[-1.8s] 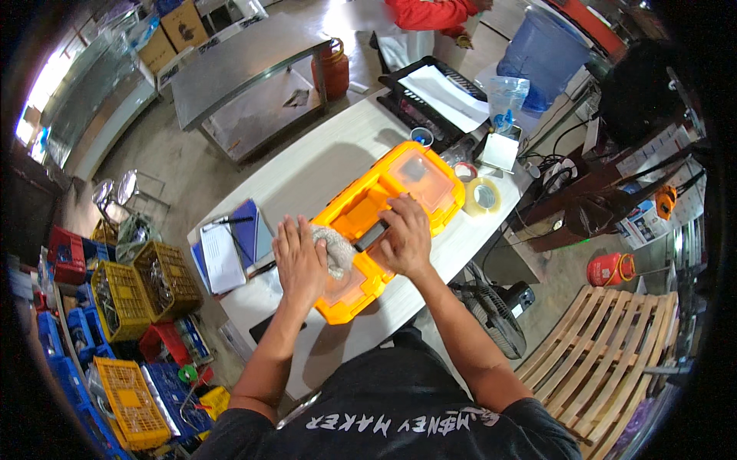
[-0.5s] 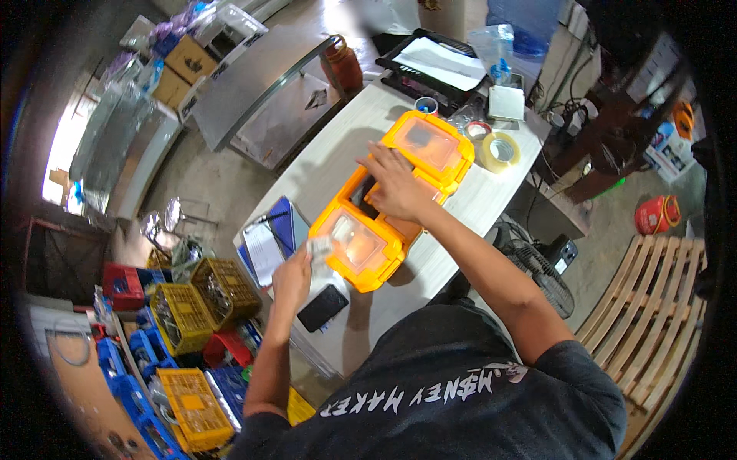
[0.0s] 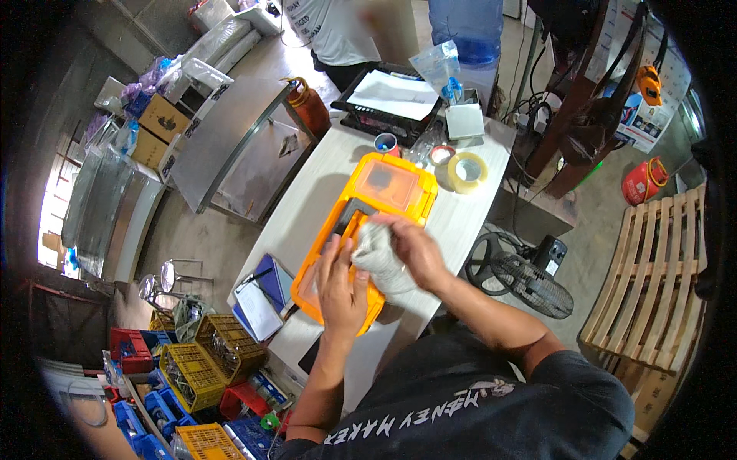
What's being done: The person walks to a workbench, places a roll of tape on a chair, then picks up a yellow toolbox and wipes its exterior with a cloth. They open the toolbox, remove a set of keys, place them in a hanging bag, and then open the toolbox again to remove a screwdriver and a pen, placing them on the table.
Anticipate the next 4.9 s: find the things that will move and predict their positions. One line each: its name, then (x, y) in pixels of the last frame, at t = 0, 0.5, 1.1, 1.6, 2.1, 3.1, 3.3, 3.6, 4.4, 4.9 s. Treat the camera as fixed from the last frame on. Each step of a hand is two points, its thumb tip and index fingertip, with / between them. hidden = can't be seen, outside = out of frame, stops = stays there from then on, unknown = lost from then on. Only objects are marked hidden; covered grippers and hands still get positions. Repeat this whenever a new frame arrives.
grey cloth: (380, 258) (359, 267) (340, 277) (386, 246) (379, 333) (378, 322) (382, 329) (382, 329) hidden hidden
black smartphone: (311, 355) (311, 355) (311, 355) (311, 355) (318, 354) (307, 336) (312, 334) (315, 352) stops
left hand: (365, 270)/(349, 241) (338, 258)/(323, 242) (326, 324)/(339, 319) (310, 315)/(327, 305) (312, 350)/(304, 346) (313, 343)/(297, 329) (323, 324)/(316, 312) (454, 298)/(451, 285) (573, 170)/(568, 157) (571, 155)/(566, 152)
right hand: (392, 220)/(371, 220) (347, 166)/(347, 152) (348, 268)/(329, 249) (401, 250)/(392, 227) (382, 339)/(369, 324) (388, 335)/(376, 311) (448, 287)/(449, 271) (567, 222)/(564, 217) (584, 150)/(585, 143) (580, 151)/(580, 142)

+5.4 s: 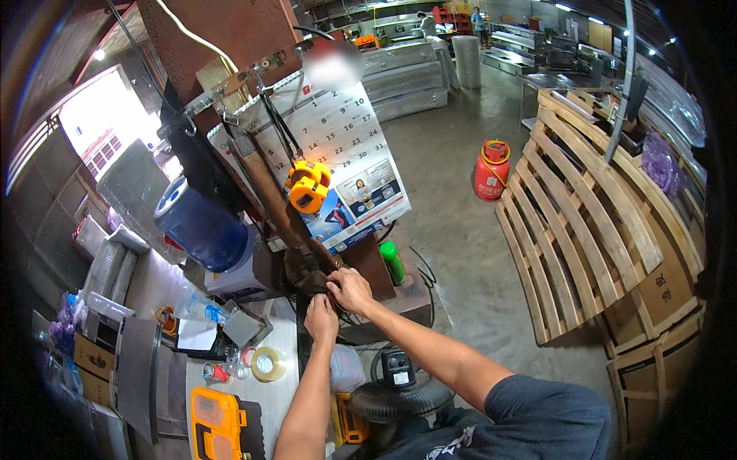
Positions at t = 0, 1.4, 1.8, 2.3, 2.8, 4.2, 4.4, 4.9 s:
brown leather bag: (309, 267) (338, 298) (327, 307) (335, 304) (343, 297) (334, 300) (336, 298) (323, 273)
bunch of keys with black strap: hidden hidden hidden hidden hidden (309, 304) (317, 305) (272, 339)
left hand: (329, 296)/(326, 298) (352, 321)/(353, 321) (338, 329)/(335, 328) (339, 337)/(337, 336) (348, 330)/(346, 328) (316, 311)/(313, 307) (293, 299)/(291, 294) (233, 339)/(241, 333)
right hand: (329, 284)/(332, 280) (382, 303)/(355, 305) (373, 312)/(343, 319) (375, 318)/(346, 322) (377, 313)/(354, 317) (360, 318)/(345, 319) (361, 316)/(348, 318) (378, 325)/(366, 336)

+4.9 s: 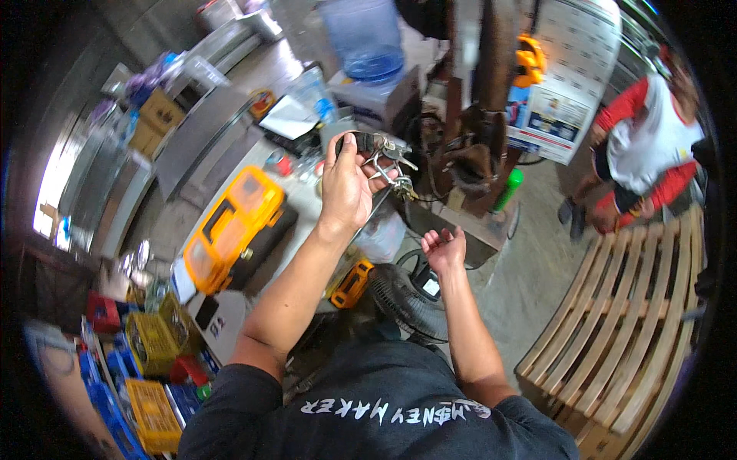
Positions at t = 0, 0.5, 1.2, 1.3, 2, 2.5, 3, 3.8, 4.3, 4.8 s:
bunch of keys with black strap: (386, 161) (278, 266) (243, 276) (239, 272) (260, 272) (267, 280) (268, 286) (267, 287) (268, 294) (270, 288)
left hand: (346, 135)/(357, 135) (245, 255)/(254, 251) (216, 267)/(225, 264) (214, 266)/(223, 263) (236, 274)/(245, 275) (270, 282)/(268, 272) (262, 276)/(267, 277) (261, 277)/(268, 278) (260, 283)/(267, 284) (259, 276)/(266, 276)
right hand: (459, 228)/(441, 228) (293, 257)/(286, 254) (261, 279)/(258, 277) (258, 277)/(256, 274) (277, 261)/(280, 244) (261, 270)/(264, 269) (259, 265)/(259, 263) (263, 261)/(264, 256) (257, 256)/(268, 247) (260, 247)/(263, 257)

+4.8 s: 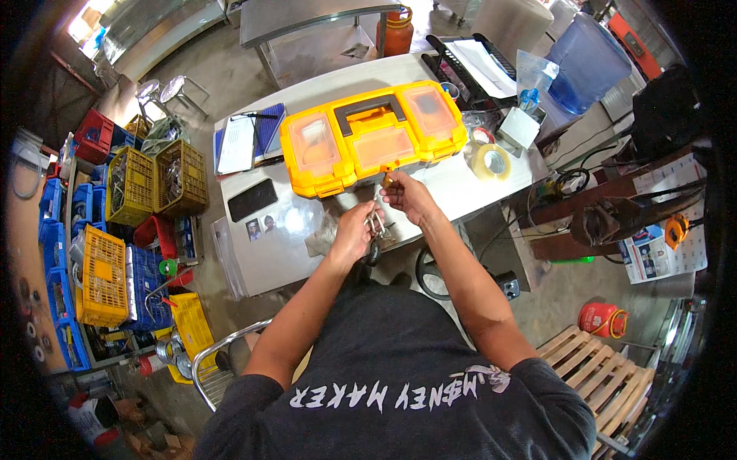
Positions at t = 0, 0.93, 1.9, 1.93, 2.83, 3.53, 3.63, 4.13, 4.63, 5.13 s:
bunch of keys with black strap: (375, 224) (380, 219) (376, 194) (375, 194) (387, 212) (376, 218) (382, 205) (396, 191) (396, 191) hidden
small brass padlock: (388, 181) (385, 184) (381, 185) (381, 185) (386, 186) (376, 194) (378, 190) (386, 186) (381, 193) (462, 170)
left hand: (369, 203)/(376, 207) (373, 192)/(379, 196) (377, 192)/(371, 197) (377, 191)/(372, 196) (380, 188)/(385, 189) (387, 194)/(379, 190) (380, 192)/(372, 189) (387, 191)/(383, 185) (385, 202)/(381, 191) (387, 191)/(367, 171)
right hand: (391, 173)/(384, 184) (387, 177)/(380, 184) (377, 176)/(379, 187) (377, 175)/(379, 187) (383, 181)/(381, 192) (409, 254)/(396, 224) (425, 367)/(391, 351) (436, 445)/outside (423, 194)/(425, 184) (469, 166)/(456, 166)

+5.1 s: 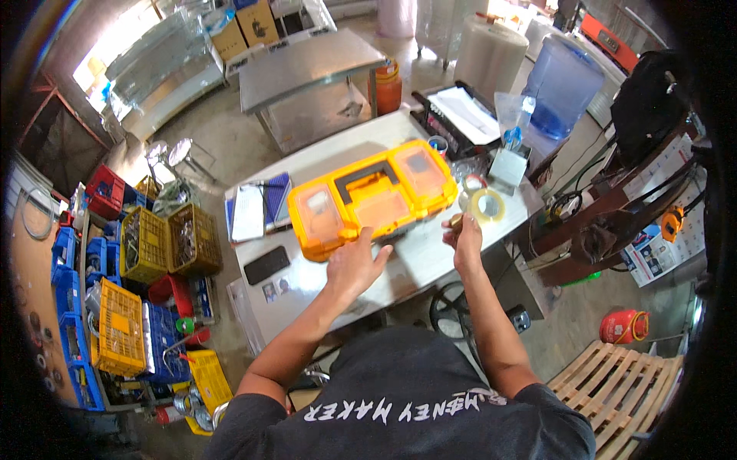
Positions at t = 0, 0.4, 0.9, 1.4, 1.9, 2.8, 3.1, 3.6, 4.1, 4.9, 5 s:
bunch of keys with black strap: hidden hidden hidden hidden hidden (342, 291) (347, 282) (352, 277) (358, 277) (335, 300) (325, 291)
small brass padlock: (456, 221) (418, 225) (413, 219) (408, 208) (426, 212) hidden hidden hidden hidden hidden hidden
left hand: (389, 250)/(369, 234) (387, 229)/(368, 211) (393, 223)/(386, 219) (391, 184)/(363, 193) (379, 222)/(371, 202) (327, 266)/(337, 269) (320, 250)/(336, 257) (323, 243)/(338, 254) (326, 243)/(340, 255) (322, 282)/(314, 281) (315, 272)/(305, 269)
right hand: (463, 216)/(451, 217) (406, 230)/(409, 226) (401, 225)/(400, 221) (395, 212)/(401, 203) (418, 217)/(428, 203) (376, 191)/(383, 173) (455, 206)/(465, 201) (444, 198)/(446, 204) (438, 193)/(450, 198) (459, 209)/(463, 207) (455, 205)/(461, 203)

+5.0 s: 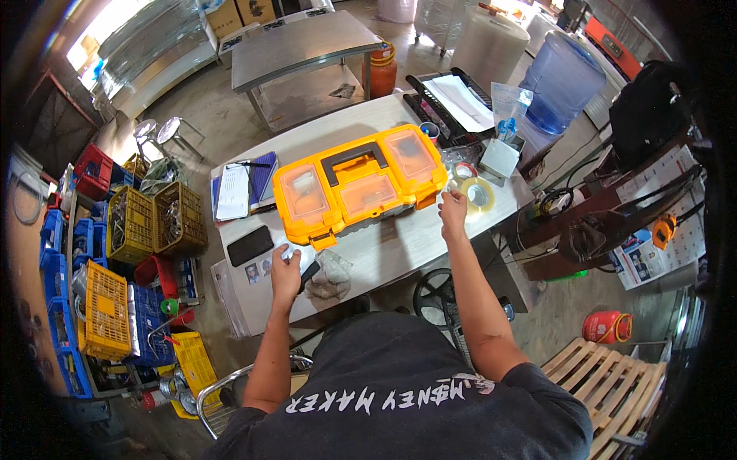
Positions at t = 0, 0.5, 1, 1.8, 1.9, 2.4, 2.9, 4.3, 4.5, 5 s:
yellow toolbox: (360, 184) (359, 188) (361, 190) (352, 177) (347, 176) (350, 174) (344, 173) (351, 174) stops
bunch of keys with black strap: (307, 274) (263, 198) stops
yellow-handled screwdriver: hidden hidden hidden (384, 160) (384, 160) (385, 162) (381, 161) (379, 265) (373, 245) (377, 234)
blue pen: hidden hidden hidden (405, 144) (405, 144) (405, 144) (392, 153) (385, 271) (379, 250) (390, 239)
left hand: (298, 255)/(288, 251) (311, 244)/(289, 232) (310, 254)/(288, 243) (267, 172)/(257, 152) (263, 159)/(255, 146) (262, 156)/(256, 144) (260, 155)/(257, 144) (256, 151)/(255, 142) (257, 154)/(254, 144) (267, 179)/(257, 159)
right hand: (444, 193)/(450, 191) (432, 191)/(437, 196) (433, 210)/(445, 208) (445, 139)/(454, 133) (433, 148)/(438, 144) (373, 191)/(365, 175) (397, 161)/(389, 150) (397, 266)/(391, 251) (397, 247)/(392, 235) (413, 220)/(410, 213)

